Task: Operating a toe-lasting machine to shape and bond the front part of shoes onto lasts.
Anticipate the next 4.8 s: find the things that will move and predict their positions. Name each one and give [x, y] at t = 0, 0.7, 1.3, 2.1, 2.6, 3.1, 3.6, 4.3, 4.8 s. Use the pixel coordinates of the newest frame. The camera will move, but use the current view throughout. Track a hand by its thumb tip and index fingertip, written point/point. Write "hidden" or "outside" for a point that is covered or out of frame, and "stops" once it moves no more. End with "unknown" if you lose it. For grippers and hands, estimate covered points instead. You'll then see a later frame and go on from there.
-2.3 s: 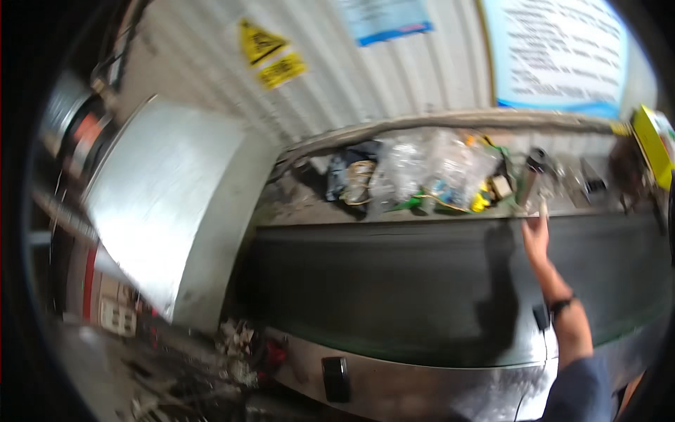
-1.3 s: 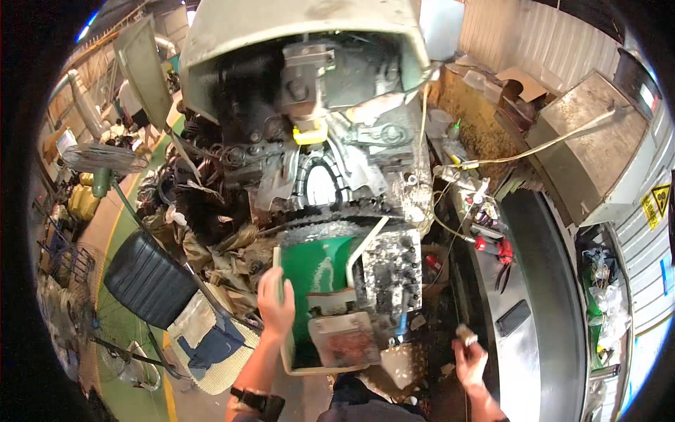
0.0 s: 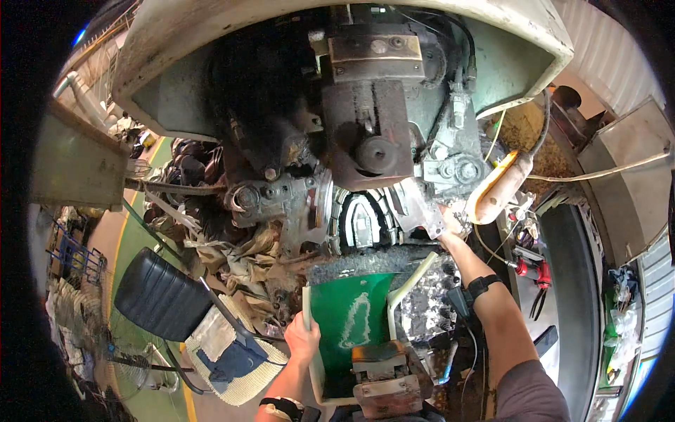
right hand: [420, 219]/[426, 207] [427, 329]/[428, 310] [424, 322]/[428, 307] [426, 319]/[430, 305] [427, 319]/[430, 306] [428, 318]/[432, 304] stops

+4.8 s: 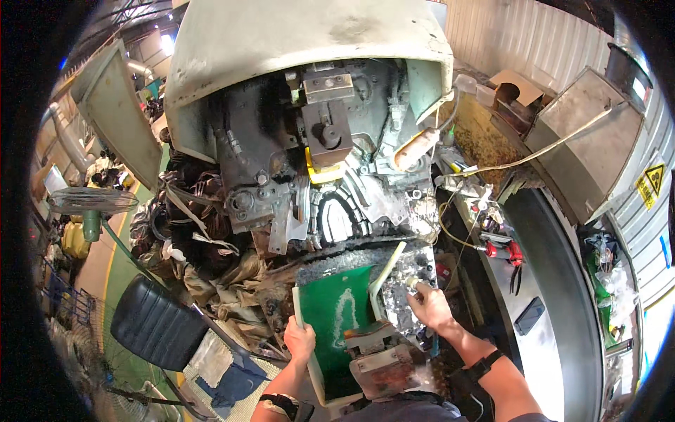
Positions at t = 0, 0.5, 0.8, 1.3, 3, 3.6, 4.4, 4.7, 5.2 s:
right hand: [410, 298]/[413, 288] [407, 297]/[409, 286] [407, 298]/[409, 288] [408, 215]/[419, 207] [398, 217]/[400, 212] [399, 219]/[401, 214] [411, 297]/[405, 299] [402, 296]/[408, 288] [402, 301]/[404, 290]

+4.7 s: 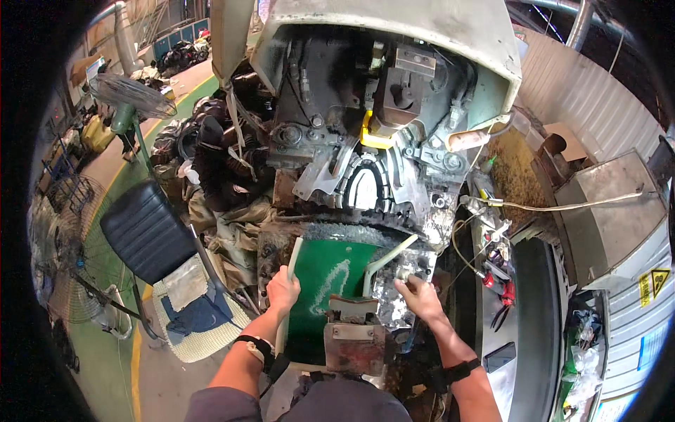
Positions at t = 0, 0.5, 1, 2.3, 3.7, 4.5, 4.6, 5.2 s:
left hand: [293, 275]/[287, 275] [295, 276]/[289, 274] [294, 276]/[289, 274] [294, 276]/[289, 274] [285, 202]/[288, 189] [288, 201]/[291, 188] [288, 201]/[291, 190] [283, 208]/[283, 192]
right hand: [396, 285]/[403, 281] [392, 291]/[398, 282] [392, 292]/[396, 280] [392, 292]/[396, 280] [414, 294]/[415, 285] stops

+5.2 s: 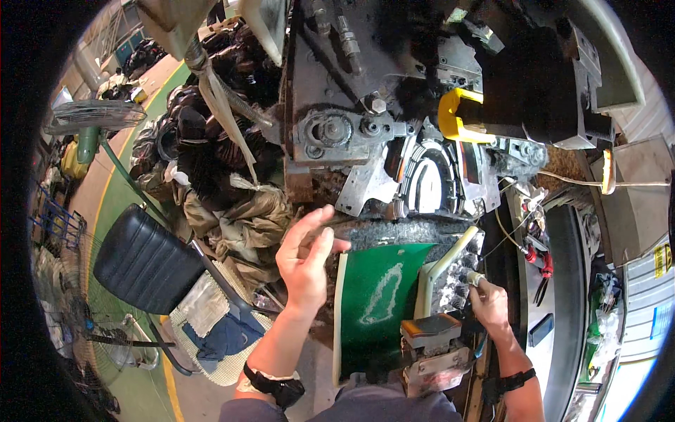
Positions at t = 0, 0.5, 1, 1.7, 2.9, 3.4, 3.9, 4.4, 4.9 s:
left hand: [326, 234]/[322, 211] [334, 248]/[327, 217] [368, 310]/[373, 299] [364, 303]/[369, 295] [356, 301]/[365, 296] [370, 298]/[365, 299] [372, 298]/[360, 305] [371, 297]/[362, 304] [372, 297]/[365, 303]
right hand: [474, 289]/[474, 279] [474, 287]/[474, 278] [479, 285]/[479, 276] [479, 286]/[480, 280] [474, 279]/[476, 279] [475, 277]/[475, 275] [473, 275]/[475, 275] [473, 274]/[476, 276] [479, 272]/[479, 270]

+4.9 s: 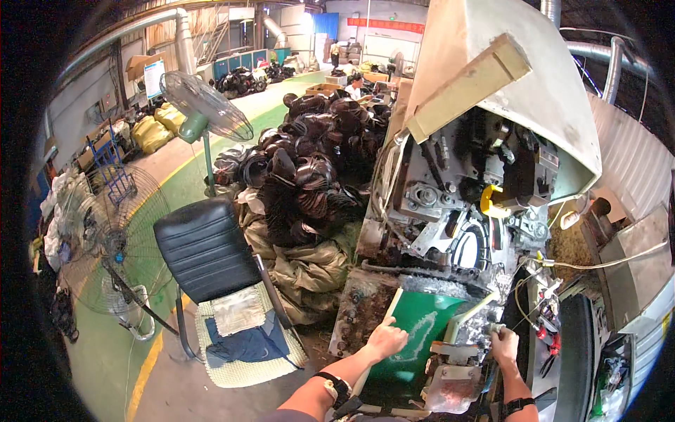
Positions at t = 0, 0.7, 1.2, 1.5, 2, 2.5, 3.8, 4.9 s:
black leather shoe on a last: hidden hidden hidden hidden [577, 300] [577, 300] [546, 357] outside
left hand: [406, 336]/[399, 340] [403, 337]/[397, 341] [395, 331]/[389, 334] [399, 337]/[388, 338] [383, 332]/[377, 329] [500, 321]/[482, 330] [540, 314]/[539, 305] [559, 313]/[560, 301]
right hand: [494, 331]/[495, 331] [494, 398]/[494, 394] outside outside outside outside [559, 413]/outside outside

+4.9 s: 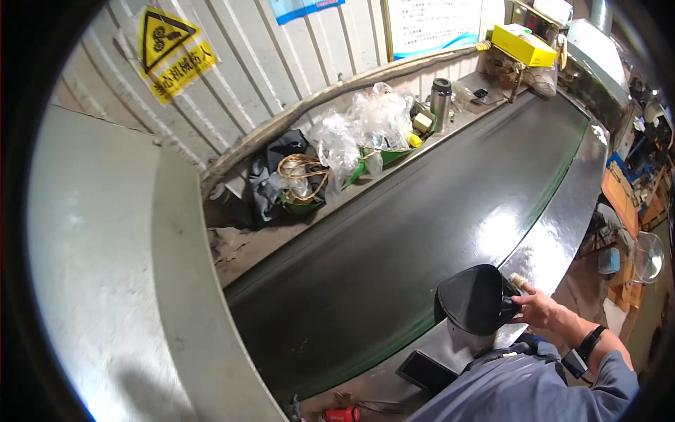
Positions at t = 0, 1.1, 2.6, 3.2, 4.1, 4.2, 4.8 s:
black leather shoe on a last: [477, 301] [523, 338] outside hidden hidden hidden hidden
left hand: [257, 356]/[240, 357] [462, 310]/[474, 306] outside unknown
right hand: [513, 299]/[510, 279] [540, 337]/[539, 333] outside unknown

